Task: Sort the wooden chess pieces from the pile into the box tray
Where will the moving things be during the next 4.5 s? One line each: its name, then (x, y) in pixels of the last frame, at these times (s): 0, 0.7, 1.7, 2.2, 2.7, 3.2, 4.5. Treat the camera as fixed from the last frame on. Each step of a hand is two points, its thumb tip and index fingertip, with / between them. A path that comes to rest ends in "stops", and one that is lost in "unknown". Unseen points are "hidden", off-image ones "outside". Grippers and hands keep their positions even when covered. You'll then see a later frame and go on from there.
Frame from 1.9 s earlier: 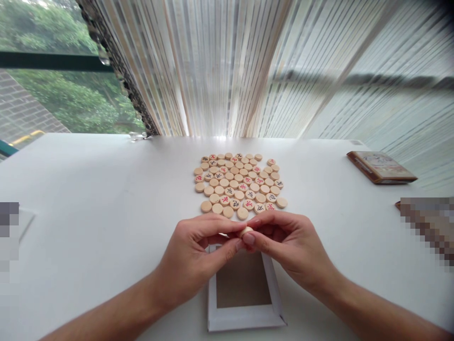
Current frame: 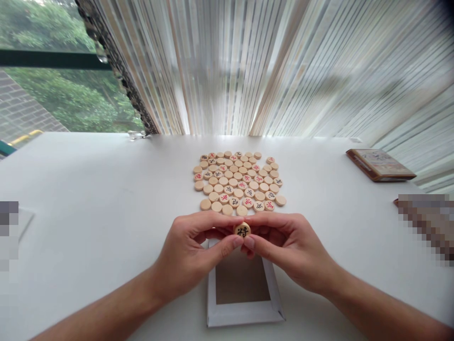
round wooden chess piece with black 将 character: (243, 231) (242, 227) (242, 231) (248, 237) (246, 237) (250, 241) (245, 235)
left hand: (242, 241)/(249, 224) (240, 240)/(243, 217) (243, 241)/(245, 223) (245, 247)/(257, 227) (246, 249)/(256, 229) (246, 250)/(257, 233) (245, 247)/(253, 226)
right hand: (240, 257)/(235, 223) (244, 239)/(242, 220) (240, 247)/(236, 231) (239, 262)/(241, 239) (245, 234)/(240, 244) (237, 264)/(246, 246) (244, 251)/(240, 241)

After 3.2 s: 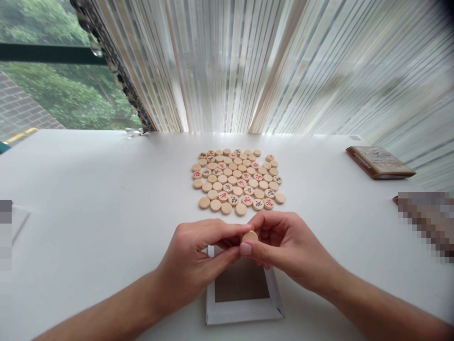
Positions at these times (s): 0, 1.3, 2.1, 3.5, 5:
round wooden chess piece with black 将 character: (250, 239) (245, 234) (242, 236) (218, 248) (215, 243)
left hand: (246, 248)/(256, 231) (244, 245)/(253, 224) (233, 238)/(239, 240) (207, 220)/(215, 229) (197, 201)/(205, 206)
right hand: (236, 263)/(246, 244) (243, 250)/(240, 239) (246, 242)/(237, 232) (221, 249)/(214, 249) (288, 172)/(284, 181)

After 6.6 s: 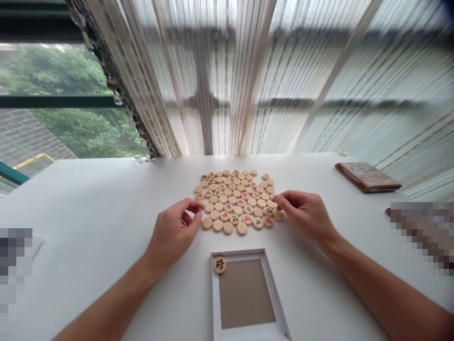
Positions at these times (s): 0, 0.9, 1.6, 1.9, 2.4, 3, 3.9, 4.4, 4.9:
left hand: (200, 212)/(202, 211) (207, 220)/(206, 218) (207, 225)/(208, 220) (208, 221)/(206, 216) (203, 190)/(204, 191) (220, 173)/(218, 174) (216, 173)/(220, 175) (217, 170)/(218, 169) (221, 173)/(220, 171)
right hand: (273, 197)/(274, 207) (272, 199)/(272, 208) (276, 195)/(274, 201) (275, 195)/(273, 202) (267, 187)/(263, 189) (223, 172)/(223, 168) (225, 173)/(222, 175) (242, 163)/(239, 164) (241, 167)/(241, 168)

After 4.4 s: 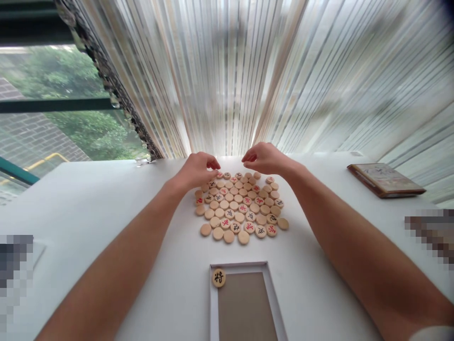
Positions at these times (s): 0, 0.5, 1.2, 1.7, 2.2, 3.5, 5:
round wooden chess piece with red 帥 character: (219, 175) (219, 175) hidden hidden (235, 258) (239, 277) (239, 272)
left hand: (218, 172)/(220, 171) (223, 175)/(222, 173) (225, 155)/(224, 151) (241, 198)/(240, 192) (247, 260)/(243, 242) (247, 277)/(250, 270) (249, 285)/(253, 251)
right hand: (245, 165)/(242, 165) (244, 170)/(244, 170) (240, 162)/(240, 164) (234, 221)/(232, 216) (234, 264)/(239, 259) (237, 291)/(235, 262) (242, 286)/(239, 261)

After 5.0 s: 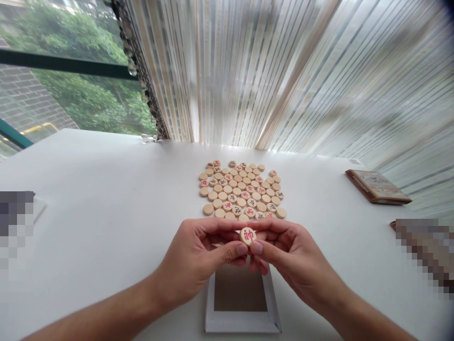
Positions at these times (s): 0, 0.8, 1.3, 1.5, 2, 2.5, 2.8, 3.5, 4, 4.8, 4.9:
round wooden chess piece with red 帥 character: (248, 236) (250, 250) (249, 240) (252, 241) (254, 244) (257, 246) (252, 246) (252, 244) (248, 237) stops
left hand: (254, 250)/(258, 225) (255, 259)/(262, 247) (255, 253)/(259, 229) (251, 251)/(260, 227) (254, 261)/(269, 240) (253, 260)/(273, 242) (254, 258)/(264, 234) (251, 254)/(256, 233) (248, 246)/(248, 233) (248, 248)/(251, 229) (248, 248)/(252, 228)
right hand: (247, 250)/(243, 233) (244, 250)/(248, 258) (248, 256)/(240, 239) (243, 265)/(243, 244) (241, 262)/(251, 257) (243, 264)/(247, 256) (246, 259)/(236, 242) (248, 263)/(237, 235) (251, 243)/(247, 233) (249, 249)/(245, 230) (249, 252)/(245, 230)

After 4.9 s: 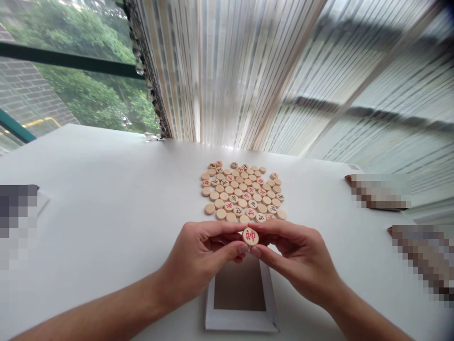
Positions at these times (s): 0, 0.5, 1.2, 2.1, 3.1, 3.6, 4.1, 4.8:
round wooden chess piece with red 帥 character: (250, 237) (251, 238) (254, 251) (251, 245) (252, 249) (253, 248) (248, 242) (250, 251)
left hand: (249, 247)/(253, 228) (250, 247)/(253, 240) (250, 260)/(261, 246) (254, 260)/(265, 236) (255, 260)/(266, 244) (254, 260)/(264, 246) (243, 244)/(245, 243) (238, 249)/(250, 257)
right hand: (249, 250)/(246, 230) (249, 246)/(243, 247) (240, 270)/(248, 258) (252, 252)/(241, 249) (247, 263)/(245, 256) (250, 265)/(243, 249) (250, 249)/(242, 237) (249, 258)/(247, 249)

